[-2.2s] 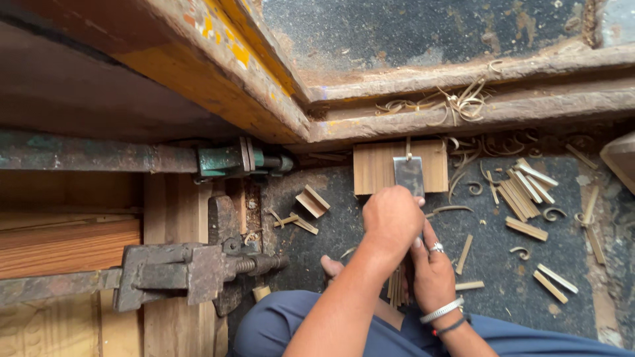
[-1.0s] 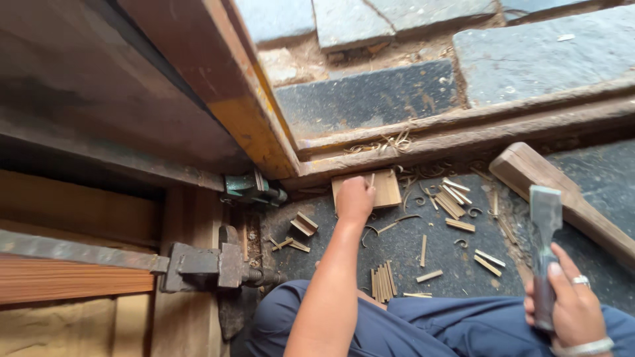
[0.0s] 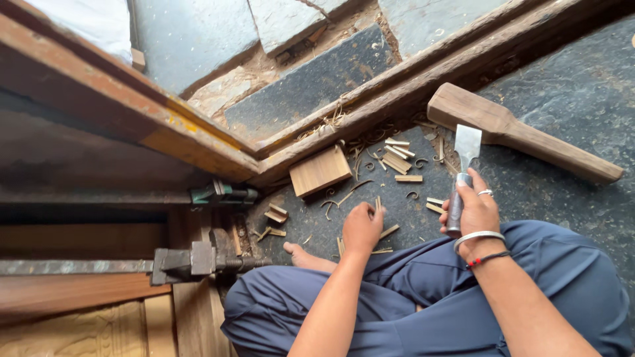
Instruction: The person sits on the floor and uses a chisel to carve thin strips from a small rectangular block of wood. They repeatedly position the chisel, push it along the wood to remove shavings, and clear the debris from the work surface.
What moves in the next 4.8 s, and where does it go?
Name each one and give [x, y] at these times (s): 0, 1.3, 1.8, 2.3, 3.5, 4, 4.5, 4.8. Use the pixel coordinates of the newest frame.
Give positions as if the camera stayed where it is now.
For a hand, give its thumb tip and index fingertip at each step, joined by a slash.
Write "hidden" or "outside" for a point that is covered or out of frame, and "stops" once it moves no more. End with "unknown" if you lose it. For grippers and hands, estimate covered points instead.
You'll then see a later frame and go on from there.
wide steel chisel: [462, 178] [484, 180] [512, 177] [518, 180] [507, 183] [491, 180] [446, 193] [399, 182]
thin tan wooden stick: [377, 205] hidden hidden hidden [389, 220] stops
thin tan wooden stick: [389, 231] [389, 231] [389, 231] [389, 231] [389, 231] [396, 230] [312, 164] [313, 167]
pale cream wooden stick: [436, 201] [436, 201] [436, 201] [437, 186] [378, 207] [370, 213] stops
left hand: [380, 209]/[372, 212] [403, 220]/[390, 194] [421, 216]/[421, 206] [440, 197]/[440, 192] [390, 218]/[387, 215] [397, 240]/[394, 235] [334, 171]/[330, 177] [337, 171]/[335, 178]
right hand: [461, 183]/[466, 167] [479, 189]/[492, 171] [510, 186]/[523, 169] [519, 188]/[529, 172] [511, 190]/[517, 172] [489, 187]/[498, 170] [443, 212]/[452, 183] [400, 204]/[405, 181]

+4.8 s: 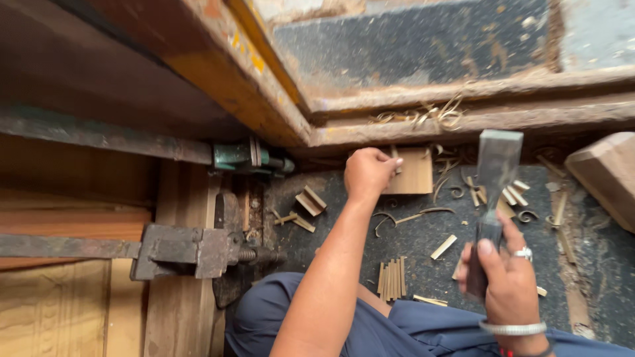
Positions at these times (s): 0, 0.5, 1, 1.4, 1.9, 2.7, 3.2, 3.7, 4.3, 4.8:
wide steel chisel: [489, 216] [454, 238] [437, 259] [424, 262] [423, 259] [417, 242] [407, 208] [487, 245] [458, 237] [439, 246]
thin tan wooden stick: [395, 159] [401, 162] [396, 163] [395, 163] [394, 162] [397, 153] [397, 153] [412, 158] [399, 157] [395, 159]
left hand: [400, 160]/[391, 166] [413, 171]/[398, 175] [406, 165]/[391, 173] [407, 169]/[380, 178] [408, 170]/[380, 179] [410, 200]/[375, 167] [400, 170]/[356, 142] [422, 168]/[410, 163] [396, 176]/[390, 174] [403, 168]/[392, 176]
right hand: [484, 247]/[494, 216] [452, 256]/[459, 232] [438, 274]/[442, 251] [429, 275]/[426, 255] [427, 270]/[426, 252] [422, 257]/[418, 235] [409, 216]/[408, 198] [496, 256]/[491, 231] [459, 250]/[463, 228] [438, 262]/[446, 239]

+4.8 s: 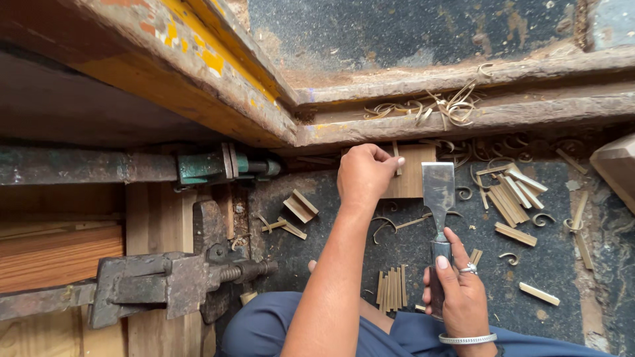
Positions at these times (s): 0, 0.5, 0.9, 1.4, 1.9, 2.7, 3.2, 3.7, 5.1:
wide steel chisel: [440, 241] [420, 249] [422, 241] [420, 202] [491, 238] [420, 251] [425, 247] [427, 231] [431, 177]
thin tan wooden stick: [396, 157] [386, 156] [386, 156] [386, 156] [399, 148] [409, 157] [409, 157] [409, 157] hidden
left hand: [402, 157]/[390, 166] [425, 223]/[402, 225] [425, 214]/[408, 217] [423, 185]/[401, 180] [413, 156]/[400, 158] [431, 218]/[405, 220] [434, 218]/[411, 220] [436, 201]/[416, 205] [438, 177]/[425, 191]
right hand: [440, 259]/[448, 232] [417, 271]/[425, 244] [420, 264]/[428, 235] [417, 221]/[424, 196] [486, 256]/[498, 232] [417, 269]/[426, 241] [422, 267]/[429, 241] [422, 247]/[432, 221] [430, 220]/[434, 202]

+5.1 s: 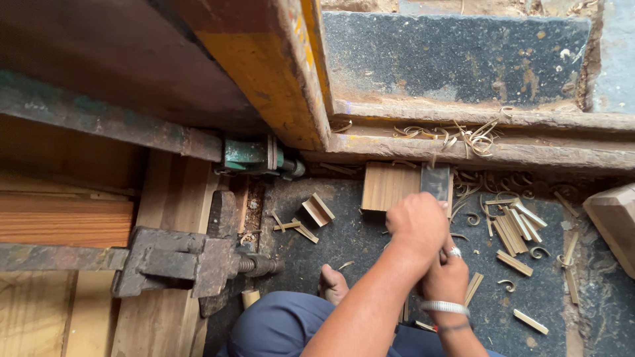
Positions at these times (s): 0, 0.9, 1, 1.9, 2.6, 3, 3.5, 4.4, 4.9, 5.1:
wide steel chisel: [435, 203] [453, 256] [446, 260] [419, 232] [460, 227] [602, 297] [584, 277] [580, 300] [582, 300] [601, 304]
thin tan wooden stick: hidden [425, 174] [425, 176] [430, 173] [430, 173] [435, 165] [530, 231] [471, 270] [473, 286] [473, 286]
pale cream wooden stick: [462, 270] [462, 270] [462, 270] [462, 270] [462, 270] [462, 270] [462, 270] [445, 254] [439, 247] [440, 250]
left hand: [443, 204]/[427, 216] [421, 181]/[411, 186] [420, 185]/[407, 198] [430, 228]/[417, 231] [437, 201]/[414, 192] [433, 167]/[418, 163] [479, 207]/[472, 189] [450, 261]/[442, 249] [435, 256]/[423, 242] [432, 258]/[424, 247]
right hand: [430, 243]/[433, 227] [451, 275]/[460, 254] [446, 277]/[455, 254] [424, 264]/[422, 243] [466, 234]/[465, 215] [608, 319]/[607, 292] [583, 294]/[588, 268] [572, 319]/[578, 289] [576, 318]/[582, 290] [593, 323]/[603, 295]

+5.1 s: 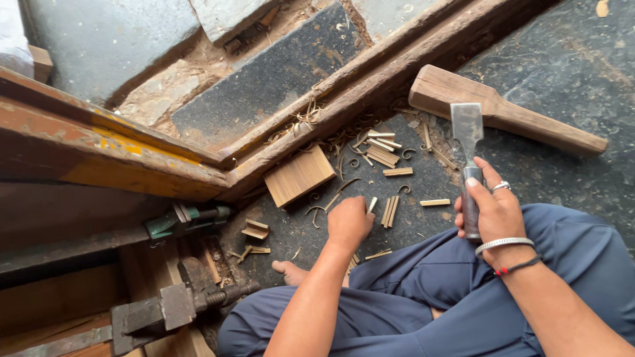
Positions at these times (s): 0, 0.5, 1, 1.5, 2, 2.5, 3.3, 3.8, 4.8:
wide steel chisel: [471, 167] [476, 167] [476, 173] [411, 195] [348, 226] [350, 225] [360, 222] [361, 187] [384, 182]
pale cream wooden stick: [372, 205] [385, 198] [308, 169] [300, 164] [301, 170] [301, 170] [301, 170] [301, 170] [356, 176]
left hand: [373, 215]/[363, 211] [382, 206]/[381, 203] [316, 177]/[309, 184] [308, 162]/[306, 176] [345, 208]/[343, 224] [345, 207]/[343, 224] [353, 209]/[352, 225] [335, 183]/[332, 189] [360, 194]/[359, 193]
right hand: [470, 183]/[473, 158] [476, 182]/[478, 159] [478, 190]/[479, 167] [416, 214]/[417, 190] [355, 237]/[348, 222] [357, 236]/[352, 220] [372, 240]/[369, 223] [366, 195]/[364, 180] [372, 200]/[370, 201]

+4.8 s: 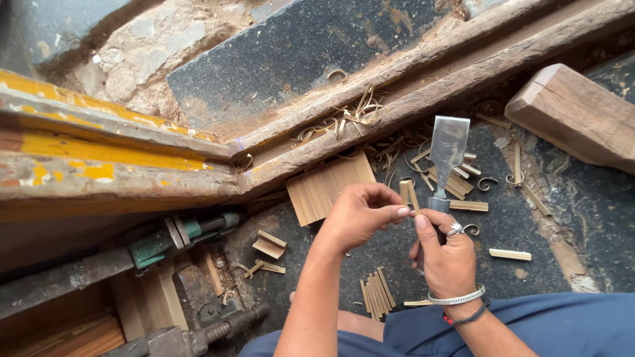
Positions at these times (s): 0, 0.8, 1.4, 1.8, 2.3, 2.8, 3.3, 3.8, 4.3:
wide steel chisel: [439, 198] [441, 199] [389, 245] [386, 244] [369, 202] [417, 208] [412, 211] [393, 244] [393, 219]
pale cream wooden stick: [413, 197] [333, 175] [328, 174] [328, 174] [328, 174] [336, 170] [340, 159] [348, 164] [348, 164]
flat split wood sliver: [404, 192] [389, 195] stops
left hand: [408, 212]/[404, 208] [340, 182]/[338, 182] [377, 216]/[369, 234] [377, 218]/[366, 231] [372, 183]/[370, 196] [356, 175]/[346, 181] [352, 153]/[347, 169] [387, 216]/[376, 226] [388, 201]/[381, 208]
right hand: [420, 220]/[414, 217] [424, 223]/[448, 190] [397, 265]/[393, 236] [391, 263]/[388, 235] [380, 223]/[375, 200] [424, 223]/[423, 196] [413, 230]/[421, 195] [395, 264]/[396, 233] [400, 246]/[400, 222]

